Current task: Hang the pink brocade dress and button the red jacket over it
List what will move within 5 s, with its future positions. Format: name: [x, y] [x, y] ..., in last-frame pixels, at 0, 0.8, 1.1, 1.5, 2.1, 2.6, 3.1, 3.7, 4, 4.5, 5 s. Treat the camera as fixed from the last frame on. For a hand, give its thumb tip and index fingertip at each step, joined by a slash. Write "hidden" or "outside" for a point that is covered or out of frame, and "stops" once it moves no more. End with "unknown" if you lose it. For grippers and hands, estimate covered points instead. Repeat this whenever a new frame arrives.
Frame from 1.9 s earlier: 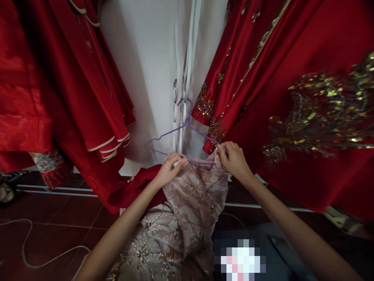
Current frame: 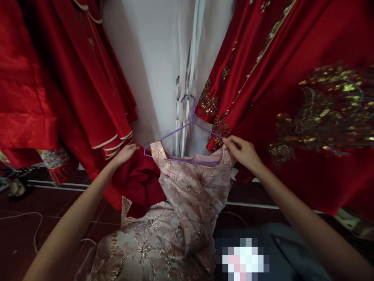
pink brocade dress: [184, 215] [169, 236] stops
red jacket with flower clasps: [140, 181] [146, 175] [146, 173] [147, 170] [170, 144] [176, 144] [181, 148] [182, 146] [180, 150] [183, 152] [184, 160]
purple wire hanger: [192, 131] [192, 129] [190, 129] [189, 129] [189, 130] [183, 128] [188, 124] stops
left hand: [139, 146]/[138, 151] [166, 134]/[163, 135] [160, 132]/[161, 134] [162, 135]/[164, 137] [159, 134]/[157, 138] [159, 135]/[158, 139] [164, 143]/[163, 140] [166, 160]/[167, 160] [185, 161]/[184, 164] [177, 161]/[172, 158] [180, 168]/[176, 164]
right hand: [225, 141]/[225, 147] [200, 144]/[205, 154] [185, 152]/[177, 152] [184, 156]/[182, 154] [217, 132]/[214, 127] [238, 157]/[241, 149] [197, 155]/[195, 151] [194, 157]/[194, 160] [185, 158]/[187, 164] [196, 163]/[198, 162] [189, 169]/[189, 164]

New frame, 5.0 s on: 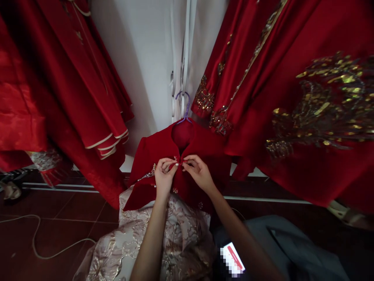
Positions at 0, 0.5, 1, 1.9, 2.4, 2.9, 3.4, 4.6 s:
left hand: [177, 166]/[173, 162] [180, 170]/[180, 164] [180, 168]/[182, 164] [186, 186]/[184, 163] [190, 169]/[190, 157] [159, 174]/[157, 165] [155, 172]/[153, 170] [154, 167]/[153, 161]
right hand: [186, 167]/[186, 162] [186, 166]/[182, 163] [185, 166]/[184, 158] [179, 193]/[195, 169] [212, 178]/[217, 170] [183, 200]/[184, 188] [190, 194]/[193, 186] [186, 196]/[188, 185]

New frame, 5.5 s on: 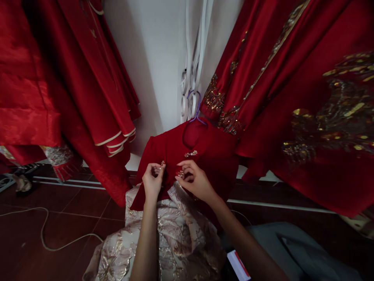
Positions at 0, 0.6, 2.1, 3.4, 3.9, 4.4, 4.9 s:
left hand: [165, 167]/[162, 167] [166, 170]/[165, 166] [165, 187]/[162, 173] [173, 192]/[173, 187] [174, 194]/[173, 189] stops
right hand: [179, 179]/[180, 167] [172, 168]/[170, 163] [192, 194]/[192, 185] [181, 189]/[185, 186] [179, 191]/[181, 188] [178, 192]/[180, 189] [179, 192]/[180, 191]

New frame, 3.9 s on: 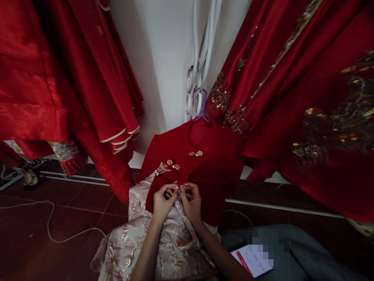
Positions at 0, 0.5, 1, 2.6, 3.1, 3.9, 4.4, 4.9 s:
left hand: [177, 192]/[177, 187] [178, 192]/[177, 187] [177, 193]/[177, 190] [168, 187]/[167, 185] [168, 188]/[168, 185] [177, 192]/[177, 188] [179, 193]/[179, 190] [181, 194]/[179, 190]

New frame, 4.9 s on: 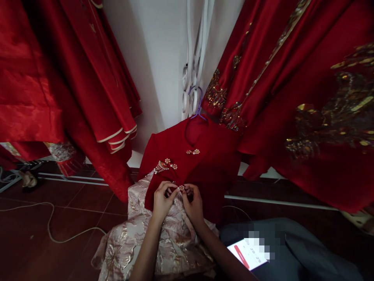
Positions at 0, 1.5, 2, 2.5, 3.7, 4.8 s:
red jacket with flower clasps: [192, 162] [192, 160] [192, 159] [192, 159] [197, 159] [199, 134]
left hand: [178, 191]/[177, 188] [171, 167]/[171, 164] [170, 164]/[171, 164] [169, 164]/[171, 163] [196, 154]/[194, 149] [156, 135]/[159, 122]
right hand: [184, 191]/[185, 187] [188, 190]/[187, 191] [186, 190]/[186, 193] [186, 190]/[186, 193] [187, 190]/[186, 194] [206, 135]/[218, 137]

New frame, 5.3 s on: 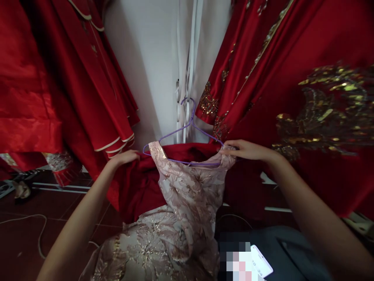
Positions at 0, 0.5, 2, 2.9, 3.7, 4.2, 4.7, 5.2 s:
pink brocade dress: [182, 215] [183, 214] [187, 221] [187, 219] [185, 215] [183, 216] stops
red jacket with flower clasps: [143, 183] [143, 185] [143, 185] [143, 185] [143, 185] [143, 185] [139, 189] [148, 177]
left hand: [140, 158]/[139, 157] [161, 143]/[155, 150] [190, 178]/[191, 176] [197, 177]/[199, 175] [147, 159]/[148, 160] [153, 146]/[155, 145] [142, 168]/[140, 170] [169, 129]/[168, 128]
right hand: [224, 153]/[224, 154] [226, 147]/[223, 145] [251, 152]/[249, 150] [242, 140]/[240, 138] [225, 137]/[225, 136] [221, 140]/[221, 138] [220, 140]/[221, 139] [219, 147]/[220, 145]

